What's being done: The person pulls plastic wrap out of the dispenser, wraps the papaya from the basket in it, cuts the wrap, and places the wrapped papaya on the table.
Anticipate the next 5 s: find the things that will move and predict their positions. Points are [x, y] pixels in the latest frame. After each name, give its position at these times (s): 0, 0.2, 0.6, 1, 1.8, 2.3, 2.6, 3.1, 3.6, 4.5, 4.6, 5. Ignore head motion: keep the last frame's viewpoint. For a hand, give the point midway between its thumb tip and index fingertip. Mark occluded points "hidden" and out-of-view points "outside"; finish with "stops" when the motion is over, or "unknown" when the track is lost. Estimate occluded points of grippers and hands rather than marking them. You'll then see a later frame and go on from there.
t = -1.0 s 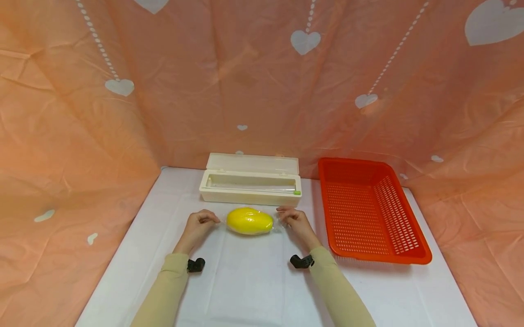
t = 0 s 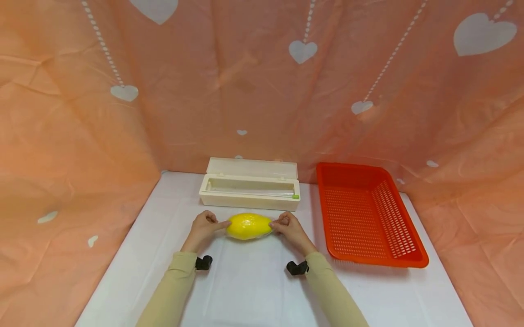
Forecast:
yellow papaya in plastic wrap: [249, 226] [248, 227] [249, 228] [256, 234] [258, 232] stops
left hand: [220, 223] [225, 222] [229, 226] [243, 234] [248, 230] stops
right hand: [270, 222] [269, 218] [270, 216] [269, 213] [273, 215] [260, 241] [252, 257] [252, 267] [249, 256] [250, 233] stops

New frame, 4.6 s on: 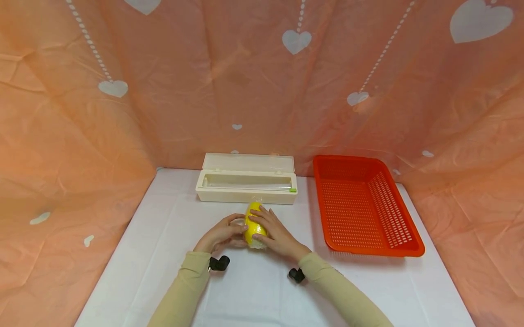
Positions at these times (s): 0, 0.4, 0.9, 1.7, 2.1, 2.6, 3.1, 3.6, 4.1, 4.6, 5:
left hand: [245, 223] [245, 223] [244, 224] [254, 194] [245, 199] [238, 217] [243, 220] [246, 216] stops
right hand: [247, 228] [248, 227] [249, 232] [259, 232] [265, 229] [260, 231] [262, 228] [261, 221] [255, 244] [251, 254] [254, 251]

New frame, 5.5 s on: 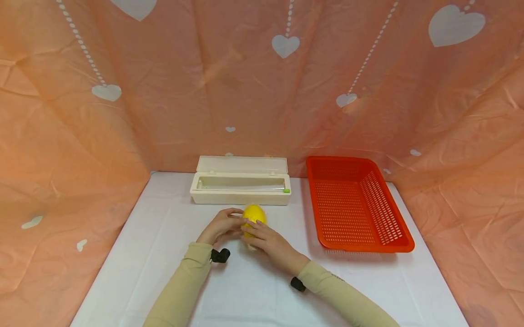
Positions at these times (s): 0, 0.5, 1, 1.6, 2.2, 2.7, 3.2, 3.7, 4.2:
right hand: [244, 243] [246, 230] [247, 233] [262, 218] [259, 222] [265, 218] [270, 218] [269, 215] unknown

